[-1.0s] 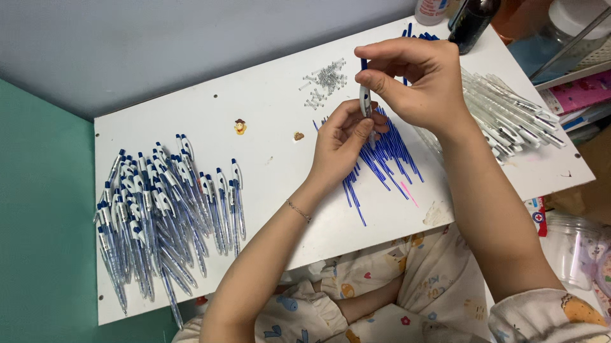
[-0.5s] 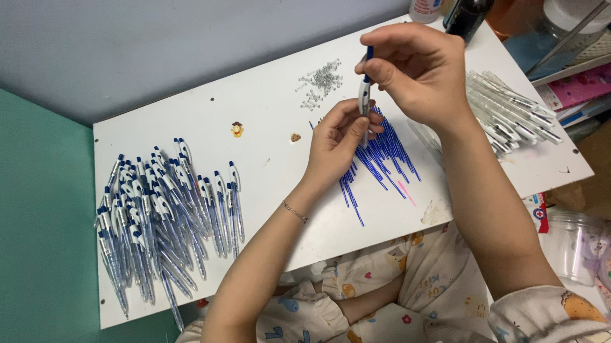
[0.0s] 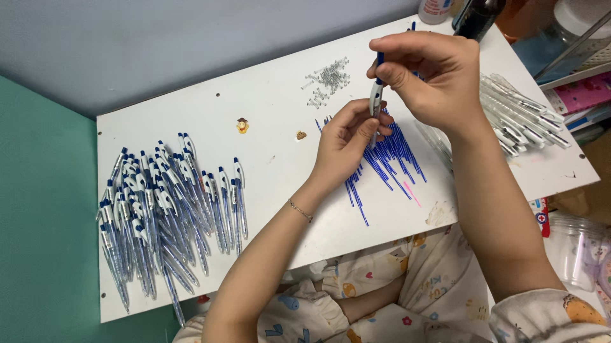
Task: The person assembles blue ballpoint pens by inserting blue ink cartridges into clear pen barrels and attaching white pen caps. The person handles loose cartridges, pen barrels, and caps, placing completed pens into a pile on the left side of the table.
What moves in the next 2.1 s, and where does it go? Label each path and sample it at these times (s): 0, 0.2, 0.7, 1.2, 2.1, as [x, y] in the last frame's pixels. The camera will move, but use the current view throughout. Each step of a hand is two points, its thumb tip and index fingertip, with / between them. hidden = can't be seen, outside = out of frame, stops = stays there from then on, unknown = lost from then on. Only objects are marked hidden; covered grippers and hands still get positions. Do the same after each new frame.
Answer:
blue pen push-button cap: [380, 61] [374, 74] [377, 73] [371, 76] hidden
right hand: [375, 64]/[378, 48] [369, 71]/[367, 59] [371, 74]/[374, 61] [365, 76]/[367, 66] [366, 70]/[362, 66]

